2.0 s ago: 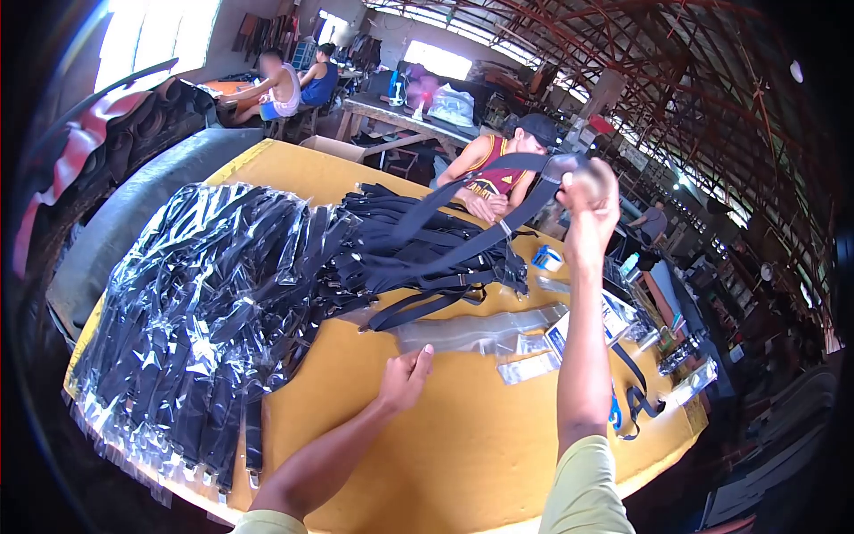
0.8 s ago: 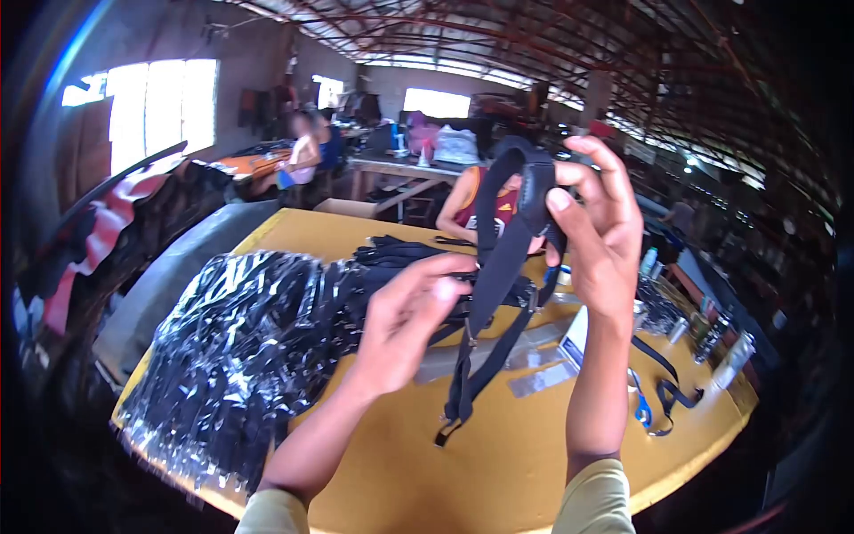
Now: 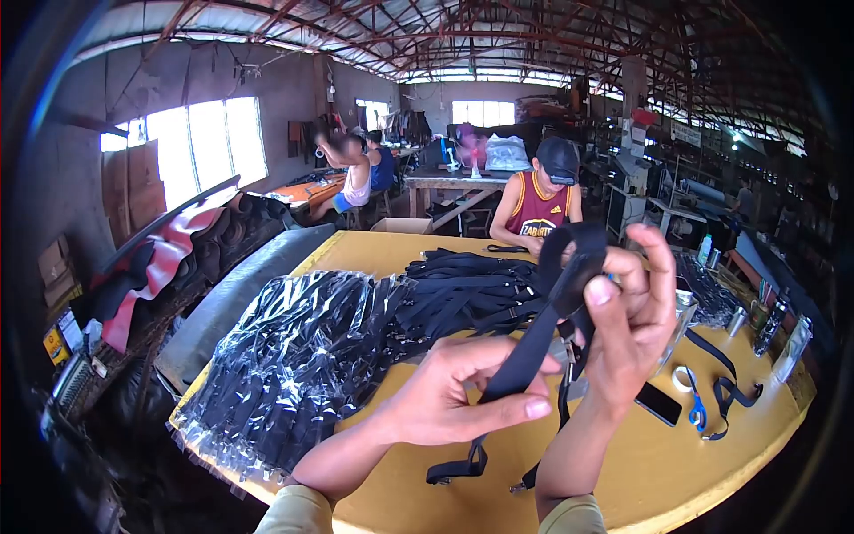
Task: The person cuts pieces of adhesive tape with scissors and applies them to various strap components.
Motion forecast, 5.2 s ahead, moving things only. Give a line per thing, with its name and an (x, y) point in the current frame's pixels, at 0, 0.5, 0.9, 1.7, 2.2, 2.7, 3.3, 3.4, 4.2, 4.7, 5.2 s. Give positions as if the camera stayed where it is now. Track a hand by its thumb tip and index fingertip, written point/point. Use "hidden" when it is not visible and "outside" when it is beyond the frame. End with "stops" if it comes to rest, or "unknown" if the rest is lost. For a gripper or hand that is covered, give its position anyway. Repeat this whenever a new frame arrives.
black Y-shaped suspenders: (534, 347) (537, 347) (526, 326) (489, 282) (420, 324) (395, 331) (324, 322) (320, 324) (354, 367) (410, 430) (408, 438)
left hand: (538, 408)/(550, 370) (559, 380)/(565, 374) (552, 341)/(556, 337) (472, 251)/(496, 248) (379, 277)/(407, 264) (328, 270)/(351, 249) (240, 278)/(262, 256) (233, 285)/(255, 264) (284, 355)/(293, 366) (334, 415)/(333, 411) (305, 413)/(298, 411)
right hand: (597, 285)/(629, 224) (576, 315)/(602, 266) (551, 318)/(564, 280) (500, 330)/(493, 308) (414, 380)/(408, 337) (404, 397)/(385, 377) (412, 423)/(400, 424) (419, 416)/(411, 421) (557, 430)/(539, 422) (579, 466)/(571, 467) (569, 478)/(565, 477)

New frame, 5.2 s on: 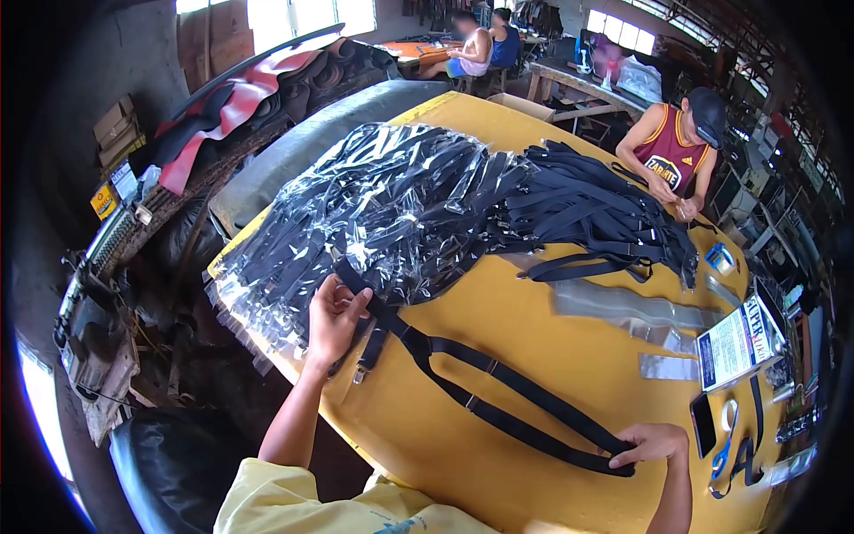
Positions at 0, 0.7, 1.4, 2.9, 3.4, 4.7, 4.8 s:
black Y-shaped suspenders: (490, 367) (531, 387) (506, 368) stops
long clear plastic sleeve: hidden hidden hidden (654, 272) (628, 261) (635, 304) (635, 304)
left hand: (368, 291)/(359, 286) (496, 422)/(518, 380) (498, 424)/(519, 380) (648, 280)/(650, 254) (609, 238)/(604, 240) (628, 287)/(632, 277) (627, 281)/(628, 275)
right hand: (609, 466)/(604, 460) (616, 464)/(620, 457) (678, 348)/(677, 344) (658, 276)/(663, 261) (651, 268)/(662, 248) (636, 295)/(652, 254) (639, 291)/(650, 258)

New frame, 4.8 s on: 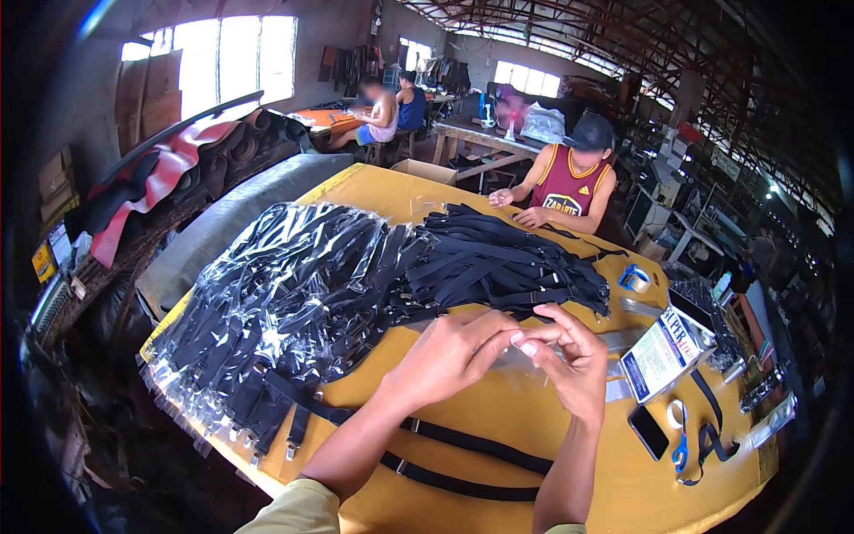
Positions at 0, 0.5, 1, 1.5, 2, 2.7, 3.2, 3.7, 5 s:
long clear plastic sleeve: (523, 356) (526, 358) (525, 362) (522, 355) (522, 354) (520, 363) (527, 370) (525, 380) (710, 419)
left hand: (510, 338)/(512, 332) (519, 334)/(504, 339) (516, 339)/(511, 338) (508, 335)/(504, 329) (515, 336)/(502, 333) (519, 334)/(494, 345) (521, 346)/(514, 339) (515, 337)/(513, 322) (572, 462)/(569, 446)
right hand: (526, 344)/(533, 312) (528, 338)/(529, 315) (529, 341)/(545, 299) (522, 339)/(541, 299) (526, 334)/(541, 304) (531, 336)/(543, 303) (523, 350)/(559, 298) (524, 354)/(556, 299) (753, 403)/(772, 395)

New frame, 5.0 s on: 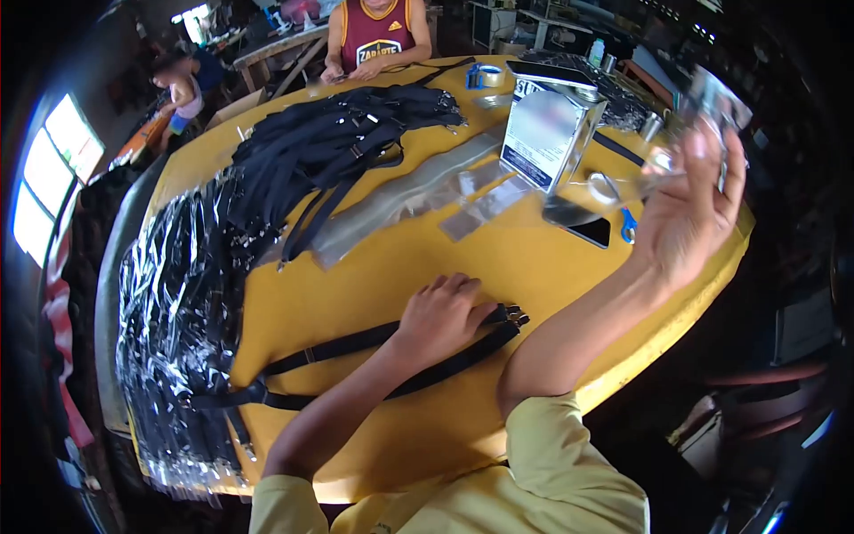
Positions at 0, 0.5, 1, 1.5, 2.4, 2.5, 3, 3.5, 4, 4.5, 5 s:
black Y-shaped suspenders: (334, 348) (324, 349) (274, 363) (283, 328) (313, 407) (313, 408) (312, 408) (317, 407) (280, 337) (269, 352) (271, 349)
long clear plastic sleeve: (634, 187) (636, 159) (536, 188) (388, 211) (370, 242) (368, 246) (369, 254) (389, 274) (404, 268) (410, 283) (380, 278)
left hand: (486, 305)/(474, 287) (514, 314)/(504, 295) (345, 211)/(345, 203) (252, 229)/(255, 205) (253, 235)/(253, 213) (257, 238)/(260, 215) (276, 246)/(279, 226) (302, 255)/(282, 186) (297, 289)/(304, 290) (303, 285)/(318, 268) (285, 279)/(294, 273)
right hand: (696, 148)/(723, 132) (675, 141)/(696, 125) (573, 111)/(583, 79) (348, 182)/(343, 140) (344, 214)/(331, 167) (346, 221)/(330, 175) (332, 222)/(320, 177) (336, 250)/(314, 208) (362, 251)/(336, 192) (333, 280)/(299, 220) (331, 273)/(322, 213)

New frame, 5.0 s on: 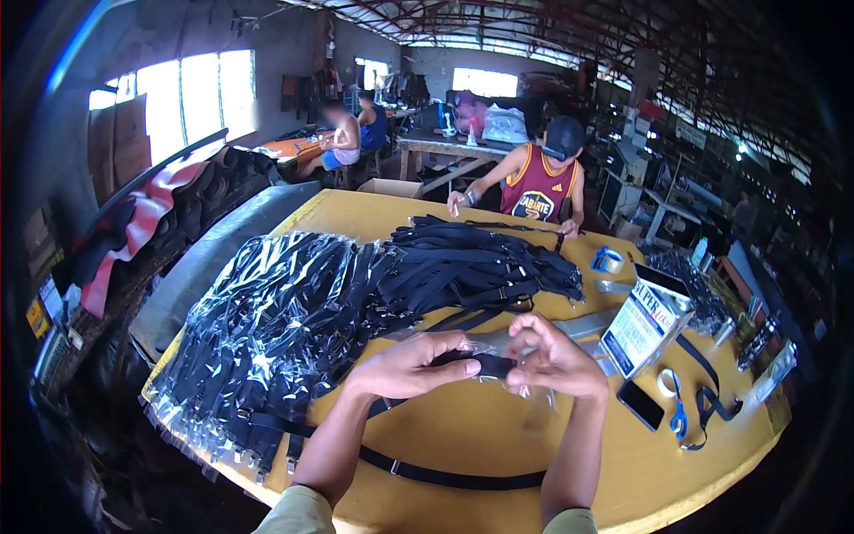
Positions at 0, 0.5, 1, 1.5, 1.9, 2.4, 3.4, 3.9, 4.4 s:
black Y-shaped suspenders: (382, 405) (392, 397) (375, 408) (388, 402) (396, 465) (372, 413) (347, 422) (384, 405) (401, 412)
long clear plastic sleeve: (534, 394) (566, 366) (592, 380) (555, 398) (569, 403) (548, 412) (513, 422) (495, 421) (487, 421)
left hand: (476, 368)/(472, 366) (474, 353)/(468, 354) (502, 384)/(489, 379) (518, 398)/(512, 386) (476, 395)/(469, 395) (452, 396)/(448, 400) (422, 407)/(418, 414) (404, 412)/(405, 413) (392, 415)/(392, 418)
right hand: (507, 379)/(512, 339) (618, 393)/(618, 376) (667, 402)/(671, 384) (517, 388)/(508, 362) (523, 390)/(515, 363) (498, 390)/(485, 365) (437, 409)/(422, 381) (414, 410)/(401, 379) (405, 415)/(390, 384)

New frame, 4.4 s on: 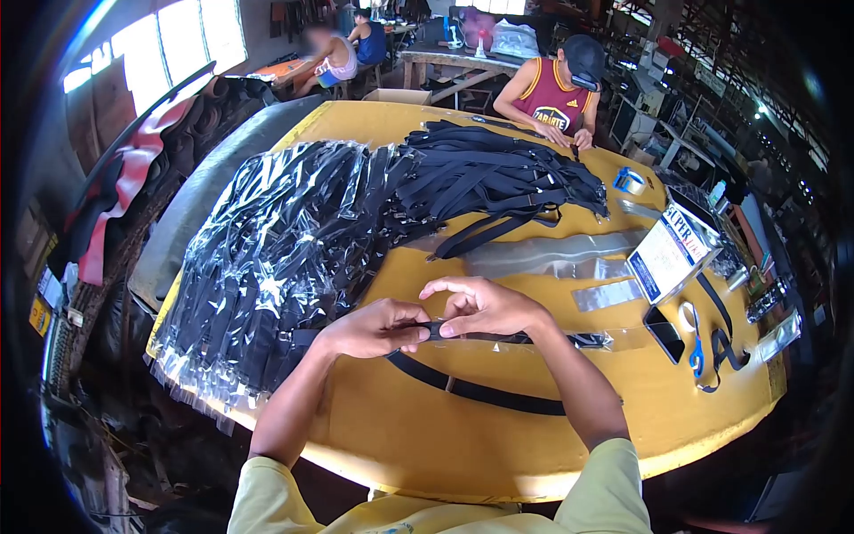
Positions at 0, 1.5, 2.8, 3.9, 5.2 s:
black Y-shaped suspenders: (432, 330) (419, 338) (452, 334) (445, 322) (445, 322)
long clear plastic sleeve: (520, 339) (501, 334) (526, 329) (515, 322) (515, 322)
long clear plastic sleeve: hidden hidden hidden (570, 252) (482, 281)
left hand: (428, 335)/(425, 338) (379, 335)/(380, 335) (380, 332)/(383, 329) (378, 340)/(382, 329) (457, 264)/(462, 256)
right hand: (442, 334)/(422, 299) (425, 346)/(399, 315) (406, 346)/(379, 303) (513, 246)/(525, 238) (478, 274)/(467, 239)

